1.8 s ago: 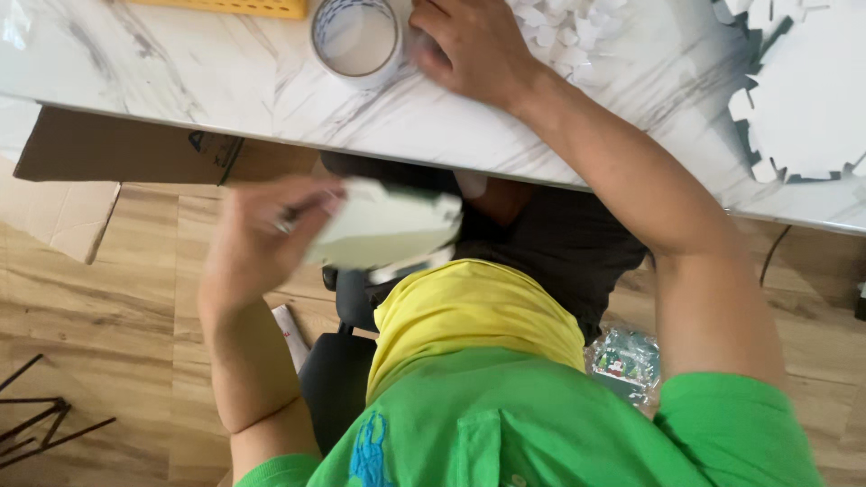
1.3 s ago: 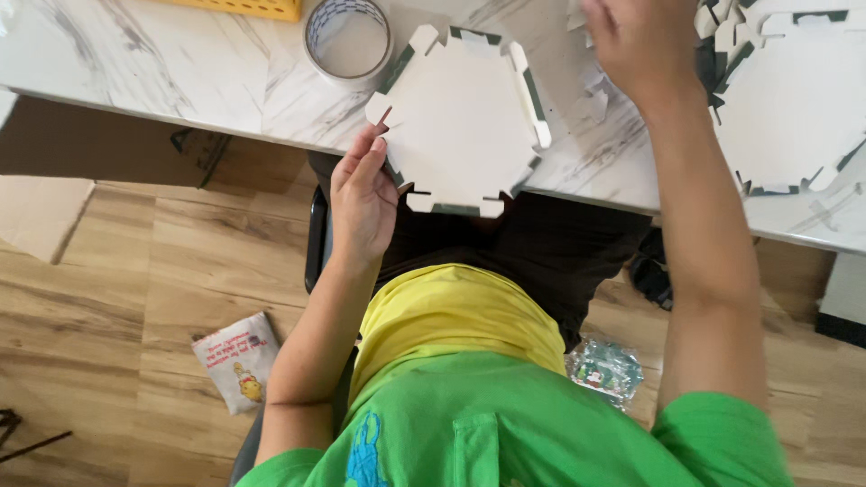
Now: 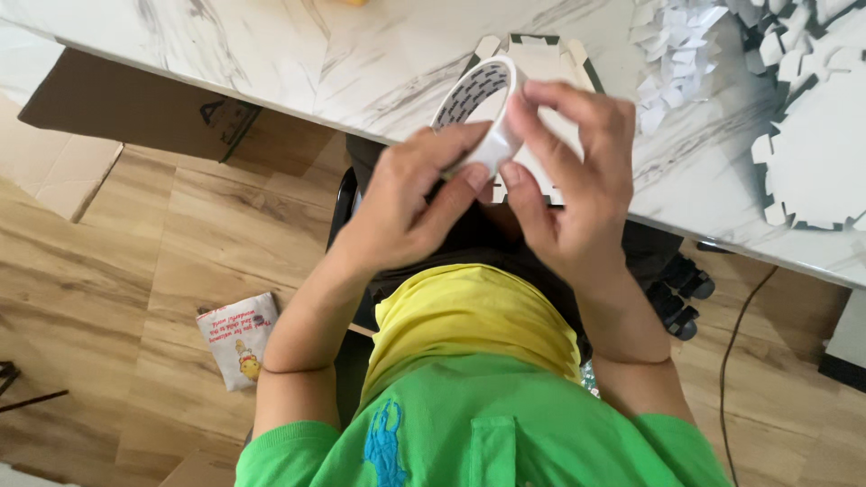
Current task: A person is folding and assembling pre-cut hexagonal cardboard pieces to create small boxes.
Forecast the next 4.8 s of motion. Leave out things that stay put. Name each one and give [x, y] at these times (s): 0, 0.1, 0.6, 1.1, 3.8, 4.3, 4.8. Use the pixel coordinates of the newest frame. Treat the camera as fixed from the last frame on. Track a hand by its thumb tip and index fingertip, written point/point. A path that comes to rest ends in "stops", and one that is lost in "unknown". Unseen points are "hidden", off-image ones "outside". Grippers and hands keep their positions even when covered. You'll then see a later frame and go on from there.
white hexagonal cardboard piece with green flaps: [541, 101] [541, 101] [541, 101] [541, 101] [567, 176] [566, 157] [549, 147]
roll of white double-sided tape: [478, 111] [481, 118] [472, 125] [380, 63] hidden hidden [387, 90]
left hand: [489, 175]/[510, 146] [479, 186]/[515, 145] [486, 192]/[505, 150] [395, 102]/[407, 67] unknown
right hand: [512, 166]/[516, 109] [520, 172]/[511, 130] [510, 186]/[512, 188] [603, 126]/[617, 106] [623, 124]/[634, 136] [635, 100]/[642, 116] [575, 114]/[608, 67]

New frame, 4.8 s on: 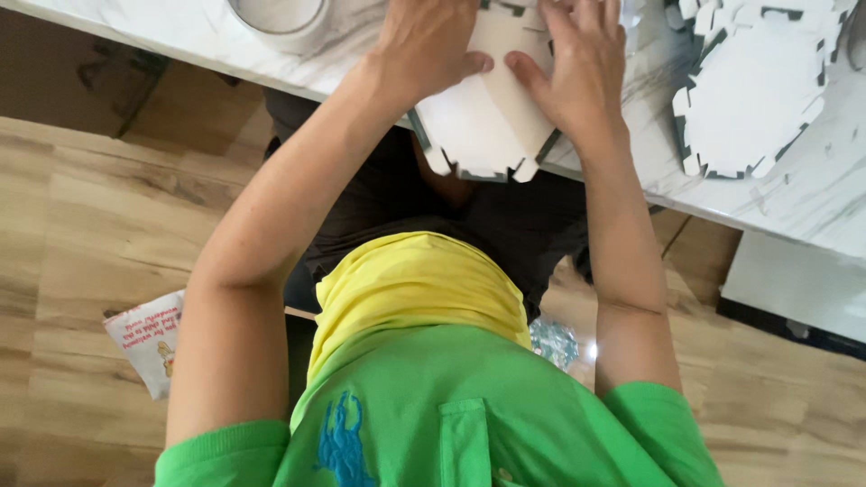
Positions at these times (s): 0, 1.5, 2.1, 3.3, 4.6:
white hexagonal cardboard piece with green flaps: [487, 95] [485, 160] [490, 185] [486, 210] [477, 125]
left hand: [496, 68]/[473, 7] [465, 149]/[480, 109] [472, 168]/[491, 127] [442, 139]/[466, 149] [410, 98]/[400, 135]
right hand: [511, 64]/[541, 11] [503, 103]/[503, 120] [518, 130]/[513, 144] [515, 143]/[491, 135] [648, 69]/[656, 47]

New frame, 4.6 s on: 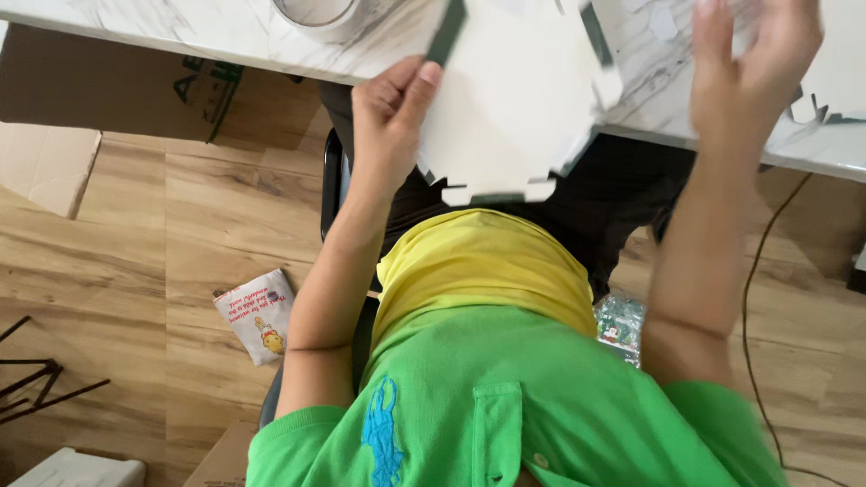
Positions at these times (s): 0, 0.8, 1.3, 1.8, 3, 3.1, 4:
white hexagonal cardboard piece with green flaps: [511, 95] [504, 121] [478, 159] [477, 80] [578, 176] [576, 175] [534, 161]
left hand: [437, 75]/[431, 115] [504, 191]/[495, 160] [520, 211]/[502, 176] [513, 195]/[495, 156] [517, 188]/[525, 200] [524, 181]/[499, 202] [520, 160]/[535, 82]
right hand: outside [599, 127]/[583, 108] [604, 130]/[571, 74] [566, 119]/[568, 150] [649, 148]/[650, 163] [645, 152]/[648, 162] [542, 104]/[544, 93]

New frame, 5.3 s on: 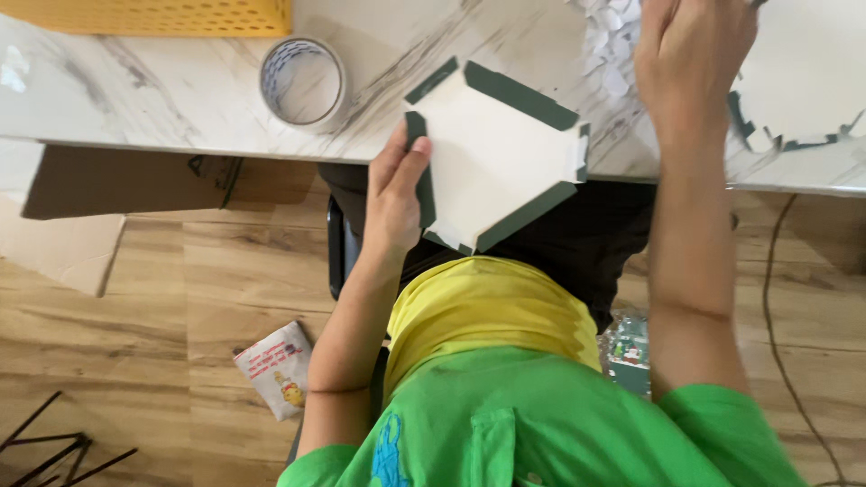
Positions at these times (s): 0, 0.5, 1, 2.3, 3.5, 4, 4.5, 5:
white hexagonal cardboard piece with green flaps: [494, 157] [520, 181] [505, 183] [506, 204] [509, 218] [501, 233] [504, 228] [501, 237]
left hand: [426, 150]/[437, 121] [420, 197]/[458, 157] [499, 193]/[498, 127] [489, 193]/[494, 172] [491, 223]/[507, 172] [489, 225]/[505, 174] [488, 229]/[502, 165] [492, 223]/[509, 177]
right hand: [679, 2]/[677, 13] [580, 111]/[574, 91] [517, 141]/[515, 136] [513, 133]/[518, 150] [506, 172]/[515, 175] [510, 183]/[512, 176] [509, 178]/[510, 181] [532, 180]/[535, 187]

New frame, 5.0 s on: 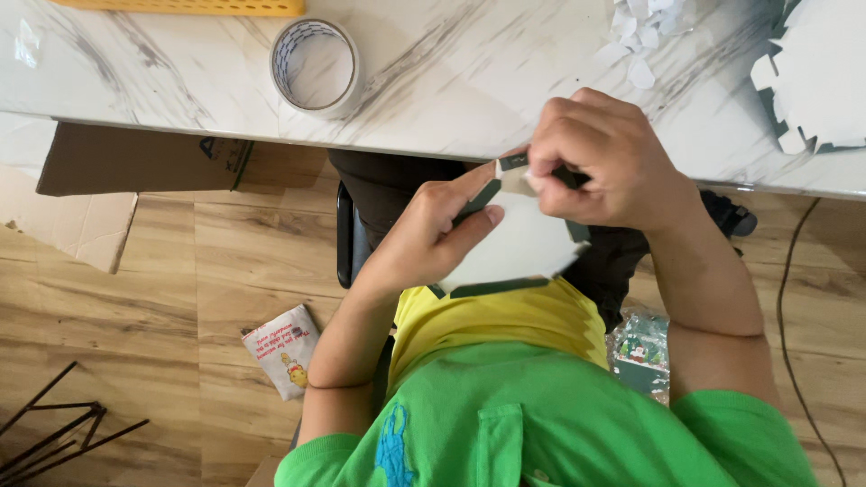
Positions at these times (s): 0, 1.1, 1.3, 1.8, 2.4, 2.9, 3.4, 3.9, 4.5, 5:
white hexagonal cardboard piece with green flaps: [514, 233] [528, 239] [528, 228] [521, 221] [520, 220] [510, 226] [520, 189] [522, 168] [521, 170] [527, 191]
left hand: [506, 218]/[525, 170] [505, 223]/[495, 215] [517, 203]/[515, 203] [509, 203]/[488, 208] [508, 201]/[480, 211] [501, 201]/[481, 213] [473, 170]/[452, 193] [456, 197]/[462, 196] [450, 189]/[466, 145] [478, 207]/[481, 236]
right hand: [550, 174]/[553, 182] [550, 167]/[537, 159] [556, 154]/[563, 129] [530, 155]/[526, 154] [518, 164]/[525, 161] [557, 140]/[557, 151] unknown

